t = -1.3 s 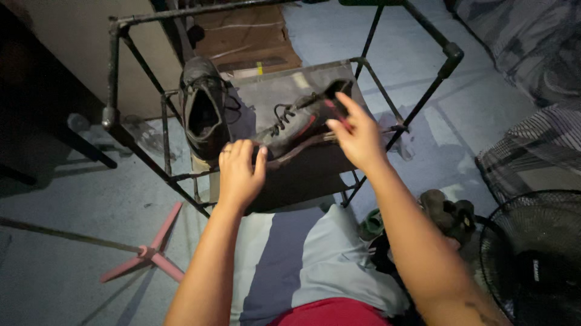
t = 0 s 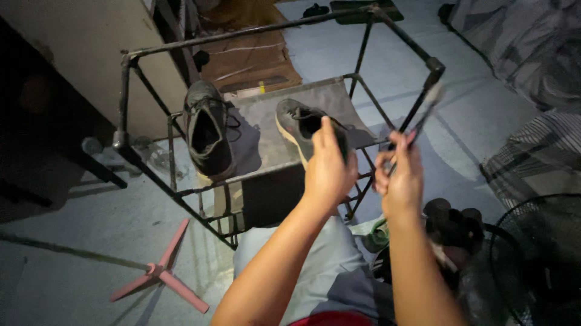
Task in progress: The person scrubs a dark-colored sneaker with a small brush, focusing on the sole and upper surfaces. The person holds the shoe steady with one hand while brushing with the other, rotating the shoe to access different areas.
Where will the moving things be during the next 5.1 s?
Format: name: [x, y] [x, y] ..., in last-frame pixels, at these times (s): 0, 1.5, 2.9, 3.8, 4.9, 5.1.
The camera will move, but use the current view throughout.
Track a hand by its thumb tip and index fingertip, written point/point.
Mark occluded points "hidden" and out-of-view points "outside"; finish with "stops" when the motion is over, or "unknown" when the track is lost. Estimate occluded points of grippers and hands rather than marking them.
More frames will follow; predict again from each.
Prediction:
dark sneaker with red logo: [310, 136] [286, 155] [280, 158] [279, 160] [280, 155] [281, 153]
small red-handled brush: [417, 127] [381, 158] [327, 172] [320, 174] [296, 182] [268, 199]
left hand: [353, 149]/[324, 115] [253, 148]/[238, 148] [240, 147]/[228, 147] stops
right hand: [405, 142]/[393, 137] [385, 177]/[386, 158] [340, 197]/[334, 173] [337, 200]/[325, 176] [311, 210]/[303, 184] [286, 224]/[275, 199]

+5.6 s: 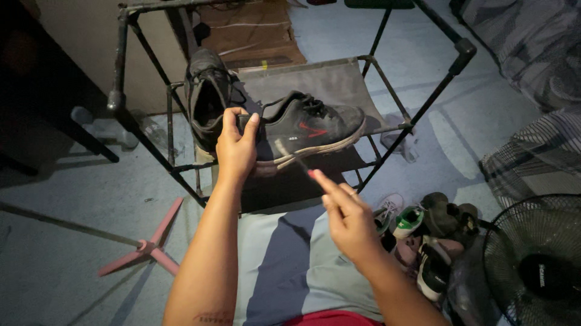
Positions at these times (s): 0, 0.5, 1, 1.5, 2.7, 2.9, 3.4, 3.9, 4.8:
small red-handled brush: [306, 168] [314, 148] [337, 140] [287, 177] [381, 147] [382, 147] [315, 160] [291, 175] [328, 162]
right hand: [325, 197]/[318, 169] [333, 173]/[321, 148] [352, 169]/[346, 143] [307, 203]/[297, 178] [387, 170]/[389, 146] [388, 168]/[389, 145] [328, 186]/[320, 160] [311, 202]/[302, 175] [338, 190]/[335, 164]

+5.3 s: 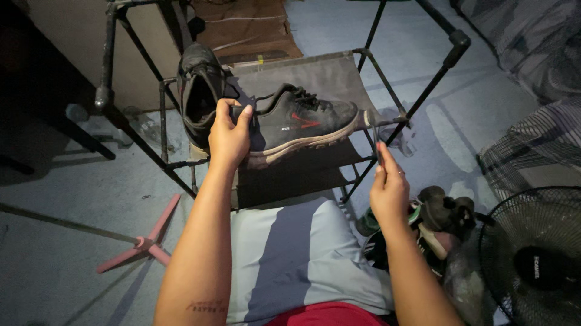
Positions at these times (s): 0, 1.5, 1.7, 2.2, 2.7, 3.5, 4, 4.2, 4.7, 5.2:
small red-handled brush: [378, 145] [378, 149] [366, 155] [319, 173] [356, 143] [346, 152] [305, 165] [299, 168] [287, 166] [358, 143]
right hand: [380, 168]/[382, 145] [378, 175]/[381, 151] [367, 180]/[372, 158] [320, 198]/[324, 175] [357, 170]/[361, 145] [348, 178]/[352, 152] [317, 195]/[313, 166] [312, 196]/[308, 168] [303, 192]/[295, 164] [368, 167]/[364, 144]

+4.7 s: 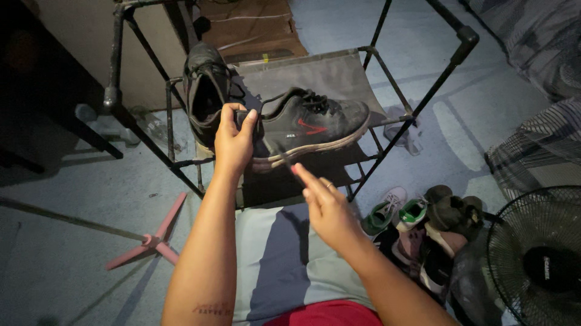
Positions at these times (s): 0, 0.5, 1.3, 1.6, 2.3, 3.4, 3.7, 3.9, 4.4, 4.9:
small red-handled brush: [290, 166] [362, 142] [372, 146] [309, 161] [380, 145] [330, 147] [381, 138] [379, 138] [355, 142] [333, 144]
right hand: [307, 191]/[299, 164] [373, 166]/[368, 143] [376, 168]/[376, 144] [319, 189]/[313, 162] [384, 169]/[386, 144] [342, 175]/[337, 148] [386, 158]/[386, 136] [385, 160]/[385, 138] [363, 164]/[361, 140] [346, 171]/[342, 144]

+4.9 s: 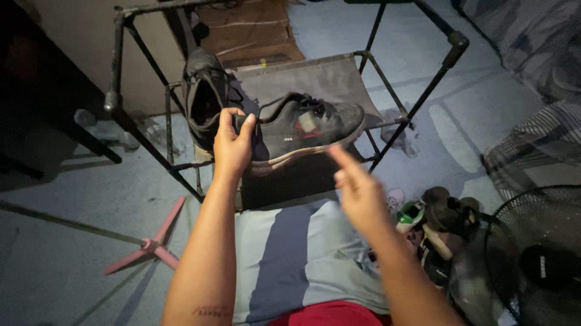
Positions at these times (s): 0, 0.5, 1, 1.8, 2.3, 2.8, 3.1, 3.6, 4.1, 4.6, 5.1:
small red-handled brush: [329, 148] [367, 144] [322, 153] [315, 157] [307, 156] [303, 149] [298, 151] [300, 150] [302, 151] [301, 151] [283, 162]
left hand: [253, 118]/[241, 119] [251, 117]/[241, 118] [251, 116]/[241, 118] [211, 204]/[206, 197] [176, 284]/[180, 286] unknown
right hand: [342, 174]/[337, 148] [373, 166]/[371, 144] [328, 177]/[327, 152] [324, 180]/[322, 156] [315, 180]/[314, 156] [311, 175]/[308, 151] [309, 175]/[304, 152] [312, 173]/[306, 150] [314, 174]/[308, 151] [314, 174]/[308, 150] [302, 184]/[294, 159]

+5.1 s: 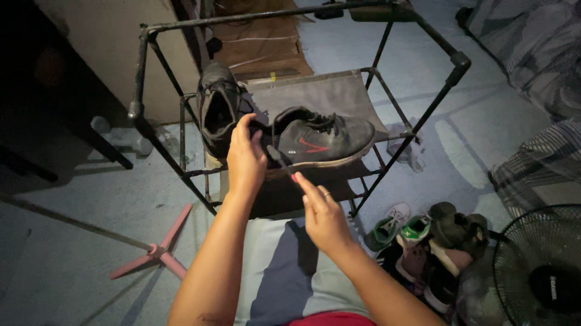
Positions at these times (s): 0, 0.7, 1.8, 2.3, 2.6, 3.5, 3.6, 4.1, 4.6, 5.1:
small red-handled brush: [290, 173] [402, 149] [317, 144] [288, 179] [298, 175] [321, 162] [294, 173] [298, 171] [395, 151] [376, 149]
left hand: [256, 135]/[251, 114] [256, 131]/[252, 114] [255, 129]/[247, 112] [253, 123]/[247, 124] [252, 121]/[244, 121] [250, 126]/[243, 127] stops
right hand: [309, 195]/[302, 170] [399, 172]/[402, 147] [333, 170]/[327, 143] [306, 205]/[297, 180] [314, 200]/[305, 175] [334, 190]/[329, 162] [310, 199]/[302, 171] [315, 198]/[306, 172] [399, 177]/[402, 153] [382, 174]/[382, 152]

